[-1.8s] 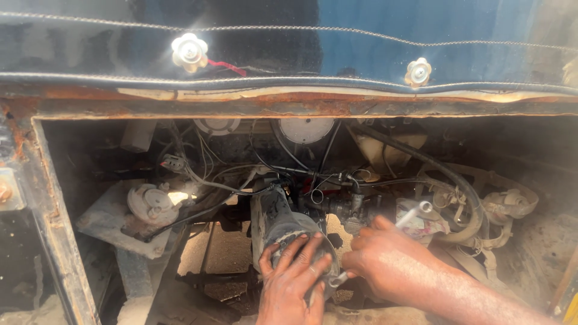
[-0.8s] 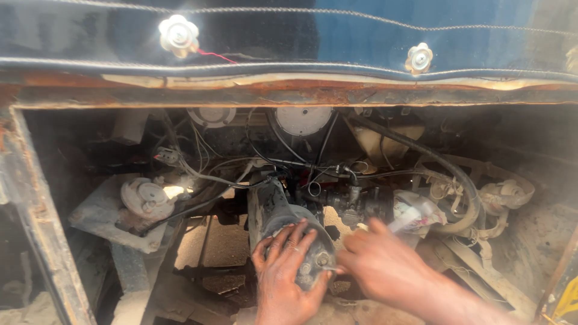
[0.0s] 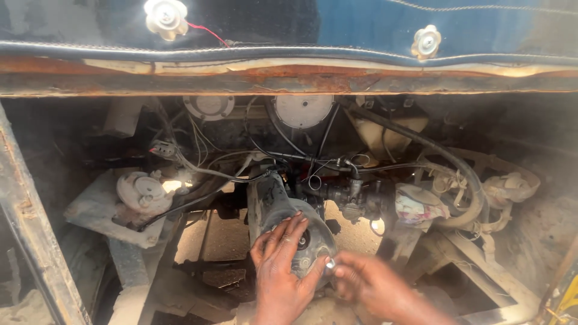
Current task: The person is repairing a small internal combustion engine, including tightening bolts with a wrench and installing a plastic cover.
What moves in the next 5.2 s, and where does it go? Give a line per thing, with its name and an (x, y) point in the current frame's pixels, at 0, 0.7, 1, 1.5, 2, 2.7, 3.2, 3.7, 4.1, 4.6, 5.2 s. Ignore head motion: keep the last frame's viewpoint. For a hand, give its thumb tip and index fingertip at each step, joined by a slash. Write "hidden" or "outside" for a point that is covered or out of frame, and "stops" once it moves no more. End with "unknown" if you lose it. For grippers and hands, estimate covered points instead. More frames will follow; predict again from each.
silver ring wrench: (361, 287) (376, 262) (381, 232) (356, 284) (350, 202) (326, 194) (373, 263) (308, 195) (377, 262) (345, 203) (375, 232)
left hand: (327, 259)/(303, 221) (323, 260)/(304, 224) (323, 263)/(302, 222) (320, 260)/(300, 221) (319, 259)/(295, 220) (317, 261)/(293, 219) (314, 260)/(289, 217) (318, 261)/(292, 218) (322, 261)/(289, 216) (323, 264)/(293, 221) (275, 253)/(256, 215)
right hand: (335, 271)/(333, 274) (338, 269)/(331, 256) (331, 259)/(334, 257) (331, 264)/(334, 266) (331, 258)/(329, 251) (321, 253)/(322, 241) (330, 263)/(331, 263) (326, 257)/(336, 242) (332, 260)/(337, 262) (338, 252)/(337, 248) (339, 253)/(344, 256)

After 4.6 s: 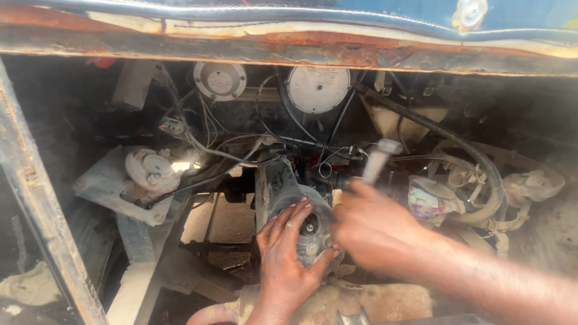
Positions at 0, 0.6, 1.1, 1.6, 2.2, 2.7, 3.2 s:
silver ring wrench: (363, 191) (393, 222) (383, 275) (389, 207) (397, 268) hidden hidden
black spark plug cable: (193, 185) (193, 185) (193, 185) (193, 185) (193, 185) (221, 172) (271, 207)
left hand: (337, 252)/(308, 206) (287, 238)/(269, 199) (304, 239)/(290, 209) (303, 244)/(290, 213) (258, 222)/(252, 207) (200, 188)/(199, 190) (243, 236)/(233, 214)
right hand: (353, 241)/(352, 237) (353, 242)/(358, 246) (348, 253)/(346, 256) (347, 244)/(353, 247) (350, 254)/(351, 252) unknown

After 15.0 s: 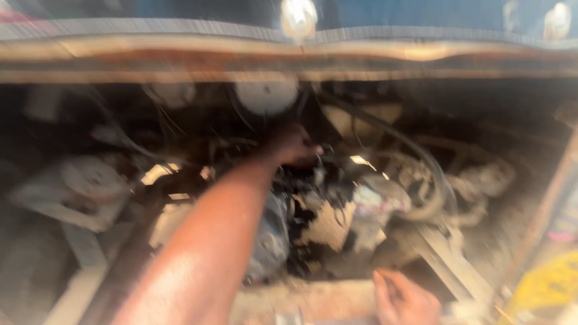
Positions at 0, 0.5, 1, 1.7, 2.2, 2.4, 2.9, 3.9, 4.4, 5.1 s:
left hand: (320, 154)/(305, 152) (316, 158)/(305, 140) (316, 152)/(306, 138) (317, 153)/(305, 136) (316, 151)/(304, 138) (316, 149)/(304, 138) (309, 143)/(309, 142) (317, 157)/(296, 140) (317, 156)/(298, 139) (311, 150)/(298, 136)
right hand: (379, 274)/(384, 269) (363, 272)/(367, 271) (363, 276)/(373, 276) (361, 271)/(373, 281) (364, 268)/(371, 276) (363, 266)/(373, 274) (361, 267)/(374, 273) (352, 267)/(364, 278) (350, 267)/(361, 276) (357, 275)/(365, 285)

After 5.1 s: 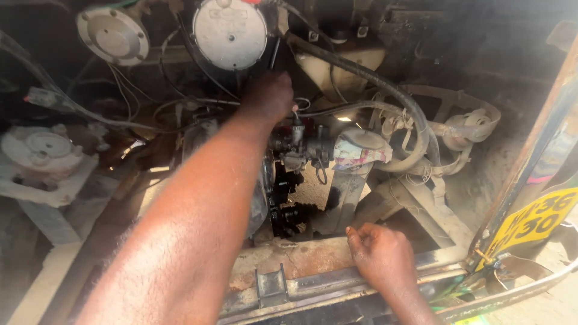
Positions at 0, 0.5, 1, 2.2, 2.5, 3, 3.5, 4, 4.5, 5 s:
left hand: (294, 108)/(279, 95) (292, 112)/(274, 89) (285, 114)/(273, 89) (291, 111)/(273, 95) (292, 111)/(274, 96) (293, 112)/(274, 98) (294, 112)/(275, 106) stops

